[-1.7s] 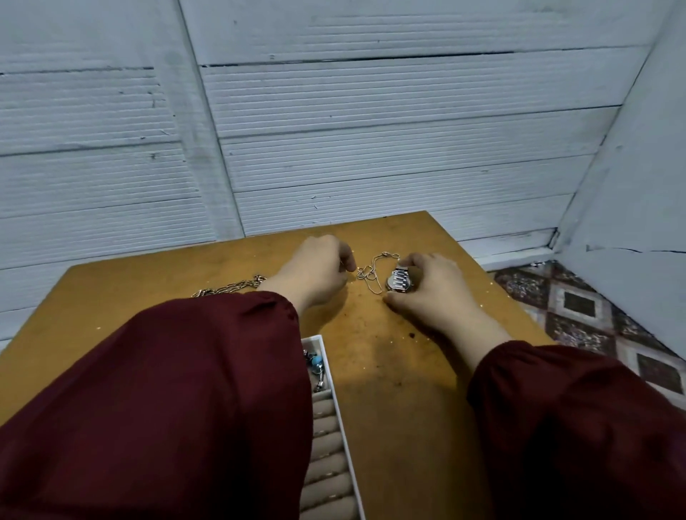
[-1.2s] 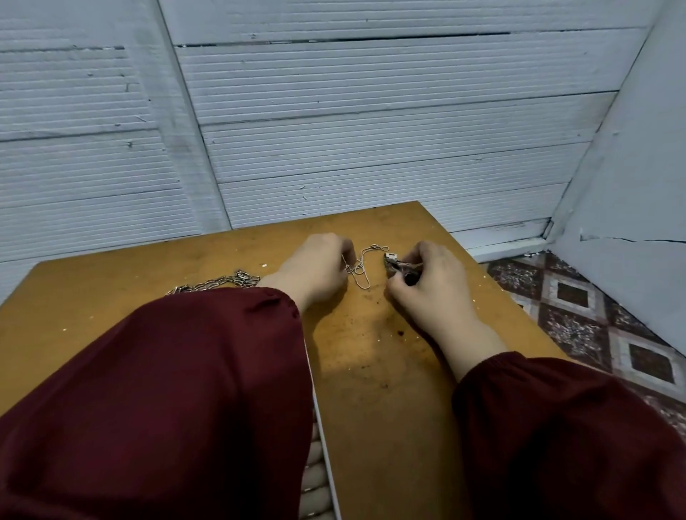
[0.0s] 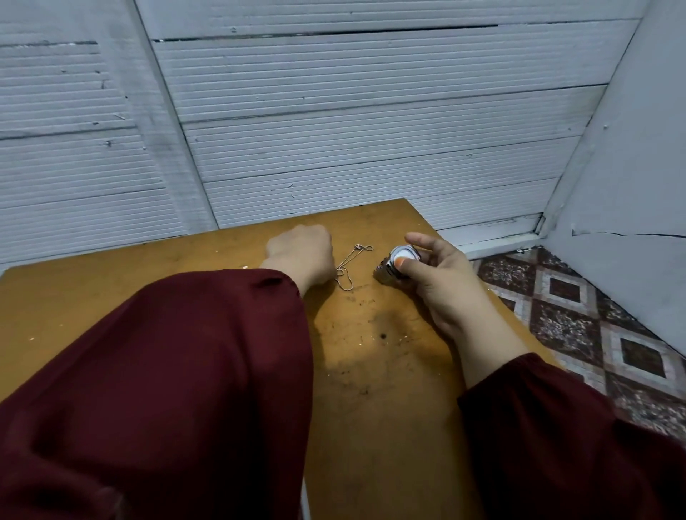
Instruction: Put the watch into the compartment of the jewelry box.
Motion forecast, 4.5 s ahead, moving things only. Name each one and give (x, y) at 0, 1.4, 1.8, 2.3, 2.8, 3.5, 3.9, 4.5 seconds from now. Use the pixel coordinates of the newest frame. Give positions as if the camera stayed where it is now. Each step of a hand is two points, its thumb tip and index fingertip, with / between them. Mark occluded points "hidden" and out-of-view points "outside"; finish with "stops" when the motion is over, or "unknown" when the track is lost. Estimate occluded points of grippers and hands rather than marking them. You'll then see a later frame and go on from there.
silver watch with round white dial: (402, 261) (371, 262) (322, 266) (231, 318) (172, 363) (180, 392) (176, 401) (176, 418)
thin chain necklace: (346, 266) (296, 235) (224, 251) outside outside hidden outside outside
left hand: (328, 260)/(322, 256) (284, 170)/(295, 180) (169, 123)/(178, 136) outside unknown
right hand: (392, 261)/(405, 237) (371, 269)/(380, 239) (319, 275)/(333, 236) (225, 330)/(246, 275) (164, 384)/(193, 312) (174, 410)/(200, 344) (168, 421)/(198, 352) (171, 436)/(197, 368)

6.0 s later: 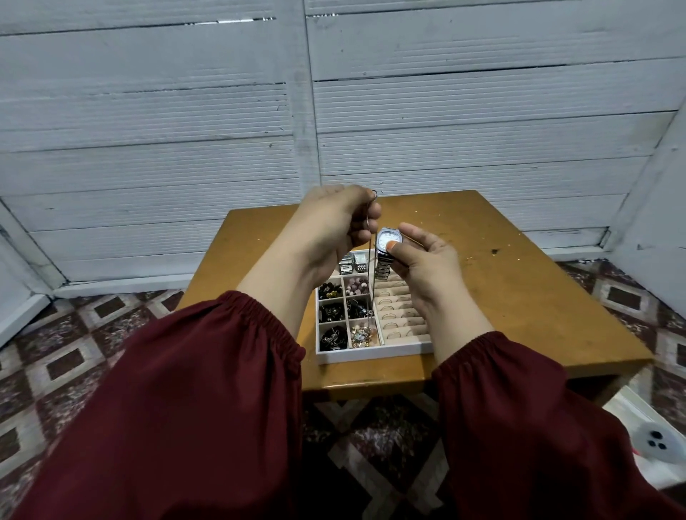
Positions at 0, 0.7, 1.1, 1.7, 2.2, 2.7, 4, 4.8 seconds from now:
silver watch with round white dial: (389, 242) (390, 248) (389, 246) (390, 249) (391, 247) (389, 247) (337, 214) (318, 244)
thin chain necklace: (372, 257) (369, 275) (362, 286) (361, 318) hidden hidden hidden hidden
left hand: (371, 193)/(377, 200) (366, 234)/(373, 241) (356, 265)/(364, 269) (363, 295)/(366, 298) (367, 299)/(366, 301) (369, 301)/(365, 306) (306, 261)/(310, 269) (297, 269)/(288, 254)
right hand: (385, 246)/(398, 227) (385, 253)/(399, 233) (387, 251)/(399, 231) (387, 255)/(399, 234) (391, 252)/(401, 231) (387, 251)/(397, 231) (338, 215)/(347, 195) (321, 242)/(323, 225)

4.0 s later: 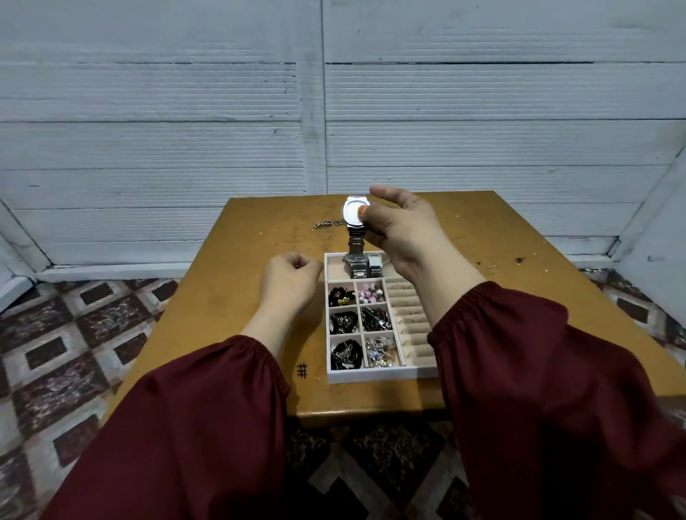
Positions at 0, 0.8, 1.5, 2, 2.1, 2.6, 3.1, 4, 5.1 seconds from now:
silver watch with round white dial: (356, 212) (329, 244) (326, 253) (334, 252) (333, 251) (333, 264) (329, 236) (334, 261) (328, 245)
left hand: (317, 263)/(320, 271) (304, 270)/(294, 252) stops
right hand: (358, 214)/(369, 191) (334, 242)/(336, 223) (330, 252)/(322, 236) (334, 248)/(330, 241) (335, 248)/(330, 241) (325, 259)/(321, 256) (328, 256)/(318, 232) (338, 286)/(325, 258) (330, 265)/(325, 241)

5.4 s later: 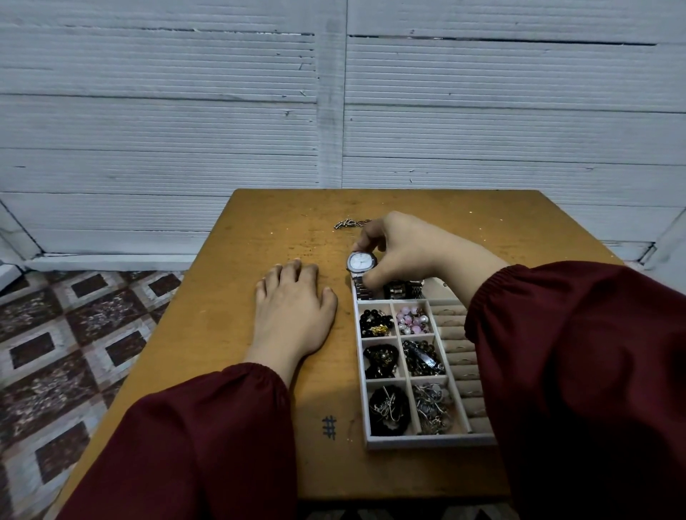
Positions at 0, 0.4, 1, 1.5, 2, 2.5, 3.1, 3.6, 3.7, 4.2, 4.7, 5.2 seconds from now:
silver watch with round white dial: (361, 263) (365, 274) (363, 248) (364, 275) (363, 277) (362, 278) (363, 280) stops
small silver watch with square dial: (414, 288) (414, 288) (414, 288) (414, 288) (414, 288) (414, 288) (414, 288) (414, 288) (414, 288) (414, 288) (439, 277) (452, 274)
left hand: (328, 284)/(314, 262) (328, 283)/(313, 262) (328, 283)/(313, 261) (328, 284)/(314, 262) (329, 283)/(314, 261) (329, 283)/(314, 261) (329, 283)/(314, 261) (329, 284)/(314, 261) (329, 283)/(314, 262) (330, 283)/(314, 261) (330, 258)/(327, 239) (414, 271)/(412, 253)
right hand: (365, 289)/(356, 258) (371, 295)/(360, 267) (364, 267)/(356, 225) (366, 301)/(357, 260) (362, 291)/(354, 256) (364, 284)/(358, 256) (364, 290)/(360, 264) (365, 291)/(357, 265) (365, 291)/(356, 263) (392, 232)/(376, 234) (423, 294)/(421, 270) (418, 287)/(417, 269)

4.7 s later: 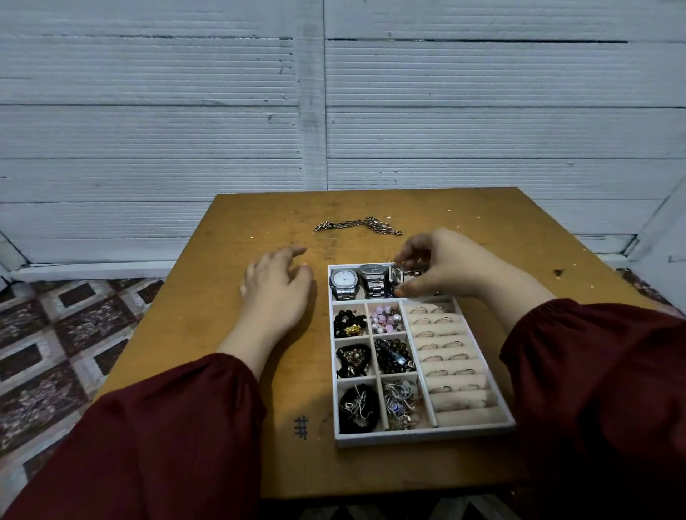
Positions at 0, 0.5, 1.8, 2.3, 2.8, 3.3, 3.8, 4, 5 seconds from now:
small silver watch with square dial: (398, 277) (400, 275) (404, 243) (399, 272) (397, 279) (395, 280) (393, 280) (389, 282) (391, 289)
left hand: (305, 260)/(303, 242) (385, 270)/(385, 253) (383, 278)/(380, 263) (381, 279)/(380, 263) (382, 279)/(379, 262) (380, 271)/(380, 259) (382, 266)/(383, 254) (373, 260)/(378, 249) (355, 214)/(360, 210)
right hand: (396, 293)/(395, 269) (392, 286)/(391, 269) (403, 266)/(397, 240) (397, 294)/(394, 265) (395, 279)/(394, 272) (395, 278)/(395, 270) (395, 277)/(392, 270) (392, 275)/(390, 272) (399, 216)/(398, 217)

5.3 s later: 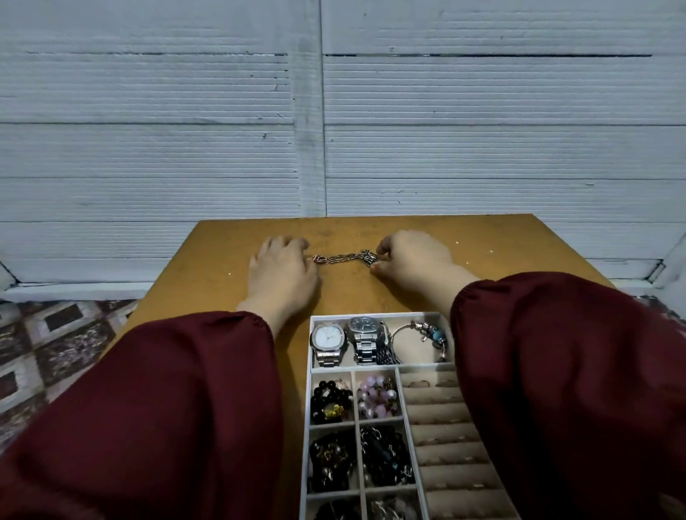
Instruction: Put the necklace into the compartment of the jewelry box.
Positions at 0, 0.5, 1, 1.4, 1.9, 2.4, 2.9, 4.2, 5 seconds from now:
chunky metal link chain: (349, 257) (340, 259) (374, 234) (394, 208) (440, 234) (435, 323) (422, 349) (409, 351) (418, 356)
left hand: (308, 253)/(304, 240) (314, 270)/(283, 249) (316, 281)/(287, 257) (301, 310)/(283, 282) (293, 352)/(276, 314) (294, 360)/(277, 320) (295, 360)/(277, 321) (295, 360)/(277, 320) (303, 368)/(298, 336)
right hand: (368, 264)/(378, 252) (364, 256)/(379, 256) (375, 214)/(383, 208) (405, 166)/(417, 161) (440, 182)/(453, 169) (427, 275)/(436, 269) (426, 309)/(432, 305) (411, 328)/(424, 345) (467, 362)/(464, 329)

